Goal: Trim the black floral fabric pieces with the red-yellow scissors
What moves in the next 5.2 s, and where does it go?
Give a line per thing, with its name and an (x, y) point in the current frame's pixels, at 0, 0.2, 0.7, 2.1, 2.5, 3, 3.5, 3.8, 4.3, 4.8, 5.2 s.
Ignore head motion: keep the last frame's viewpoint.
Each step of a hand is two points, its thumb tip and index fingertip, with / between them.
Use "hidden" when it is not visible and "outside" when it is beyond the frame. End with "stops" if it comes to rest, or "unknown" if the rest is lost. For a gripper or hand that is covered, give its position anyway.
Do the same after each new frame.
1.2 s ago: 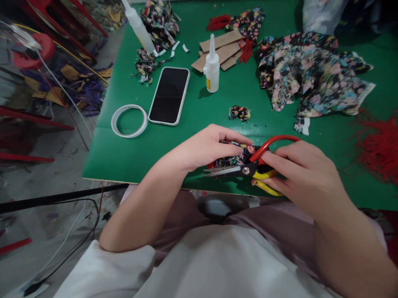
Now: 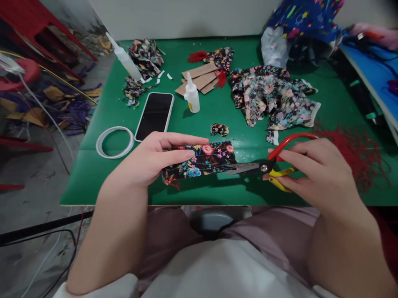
red-yellow scissors: (266, 167) (265, 168) (262, 167) (269, 165) (294, 139) (324, 123) (289, 137) (283, 140) (286, 146) (296, 137) (322, 127)
black floral fabric piece with red tassel: (200, 161) (200, 161) (198, 161) (196, 158) (232, 160) (245, 163) (220, 142) (206, 138) (242, 158) (243, 165) (240, 163)
left hand: (200, 154)/(208, 142) (201, 154)/(207, 143) (199, 152)/(205, 142) (197, 151)/(205, 142) (229, 156)/(233, 141) (237, 166)/(237, 153) (227, 155)/(213, 145) (217, 148)/(200, 138) (251, 174)/(243, 154) (251, 182)/(242, 163) (251, 182)/(240, 164)
right hand: (273, 169)/(278, 159) (272, 170)/(276, 160) (273, 168)/(274, 160) (271, 171)/(277, 157) (252, 159)/(266, 151) (277, 136)/(282, 137) (260, 151)/(261, 139) (257, 155)/(260, 138) (250, 151)/(256, 150) (256, 150)/(261, 144) (277, 132)/(276, 138)

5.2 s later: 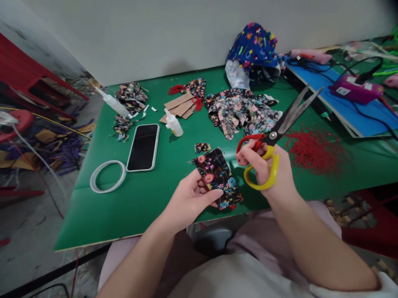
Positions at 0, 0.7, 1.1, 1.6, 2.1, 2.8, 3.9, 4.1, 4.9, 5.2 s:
red-yellow scissors: (271, 138) (258, 155) (230, 167) (228, 168) (228, 167) (228, 167) (231, 170) (231, 168) stops
black floral fabric piece with red tassel: (218, 177) (209, 174) (195, 169) (198, 172) (198, 172) (200, 173) (198, 172) (199, 173) stops
left hand: (229, 193)/(220, 178) (220, 187)/(211, 181) (209, 183)/(203, 177) (214, 188)/(207, 183) (214, 188)/(209, 185) (215, 188)/(211, 187) (211, 187)/(208, 181) (212, 189)/(208, 185) (216, 191)/(211, 187) (216, 191)/(211, 187)
right hand: (241, 147)/(243, 151) (234, 172)/(240, 151) (233, 179)/(232, 149) (230, 184)/(235, 162) (230, 184)/(237, 171) (230, 183)/(236, 173) (235, 186)/(231, 167) (234, 186)/(232, 166) (231, 186)/(237, 167) (233, 187)/(237, 168)

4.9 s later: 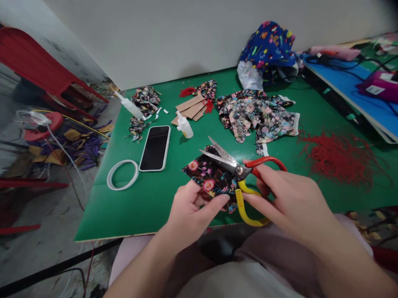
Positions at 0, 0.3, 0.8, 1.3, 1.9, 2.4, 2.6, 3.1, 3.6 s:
red-yellow scissors: (241, 172) (241, 172) (240, 172) (248, 173) (241, 174) (240, 174) (240, 173) (245, 170) (271, 167)
black floral fabric piece with red tassel: (213, 178) (212, 178) (212, 178) (210, 177) (209, 179) (210, 179) (210, 178) (211, 177) (200, 174)
left hand: (227, 197)/(222, 193) (227, 197)/(222, 193) (227, 196)/(221, 193) (222, 194)/(215, 192) (225, 196)/(219, 195) (226, 195)/(220, 195) (226, 196)/(222, 194) (223, 195)/(220, 194) (189, 184)/(201, 177)
right hand: (244, 193)/(249, 173) (245, 193)/(250, 173) (244, 194)/(248, 178) (246, 199)/(247, 171) (244, 196)/(245, 169) (244, 195)/(248, 173) (244, 194)/(248, 175) (249, 188)/(254, 183) (260, 190)/(264, 160)

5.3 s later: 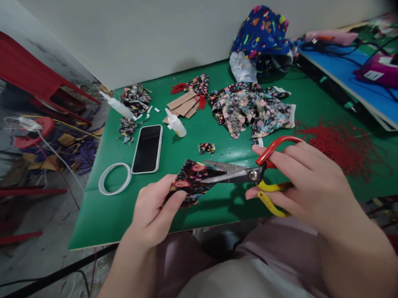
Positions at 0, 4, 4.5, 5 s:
right hand: (250, 191)/(258, 163) (252, 183)/(265, 171) (254, 178)/(269, 172) (260, 174)/(272, 172)

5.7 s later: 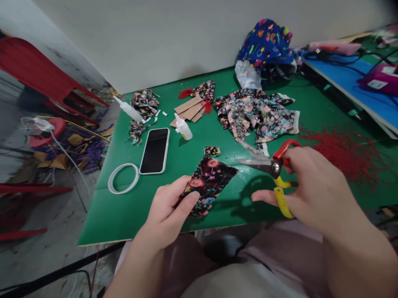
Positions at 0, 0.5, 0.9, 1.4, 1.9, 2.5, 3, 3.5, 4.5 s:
red-yellow scissors: (275, 168) (257, 172) (258, 172) (258, 172) (270, 167) (254, 170) stops
black floral fabric piece with red tassel: (208, 184) (211, 187) (212, 188) (213, 188) (212, 186) (215, 187) (217, 190) (218, 192) (213, 187)
left hand: (196, 193)/(202, 189) (199, 195)/(203, 192) (202, 195)/(206, 194) (202, 195)/(206, 202) (200, 193)/(202, 196) (204, 194)/(207, 195) (204, 195)/(208, 194) (207, 196)/(210, 202) (205, 192)/(209, 195)
right hand: (255, 191)/(279, 172) (261, 183)/(264, 170) (263, 174)/(265, 167) (271, 169)/(272, 173) (252, 188)/(272, 166) (260, 177)/(257, 155) (268, 171)/(259, 151) (271, 166)/(260, 152) (255, 175)/(258, 155)

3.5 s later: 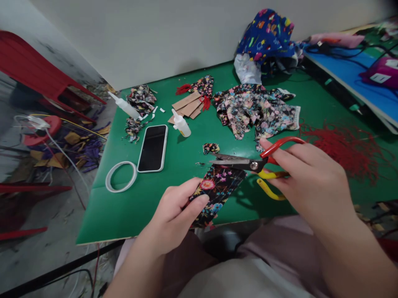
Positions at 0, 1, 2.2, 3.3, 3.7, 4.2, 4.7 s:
red-yellow scissors: (257, 166) (254, 165) (253, 164) (254, 153) (246, 170) (237, 188) (247, 180)
black floral fabric piece with red tassel: (218, 190) (212, 184) (212, 184) (197, 169) (193, 165) (195, 164) (199, 171)
left hand: (206, 194)/(209, 199) (203, 190)/(208, 192) (205, 190)/(209, 191) (202, 178)/(200, 161) (190, 166)/(194, 157) (187, 167)/(194, 157) (193, 171)/(200, 161)
right hand: (271, 162)/(261, 148) (255, 172)/(258, 151) (265, 167)/(261, 162) (249, 167)/(259, 162) (241, 190)/(258, 184) (238, 207)/(246, 196) (245, 190)/(250, 188)

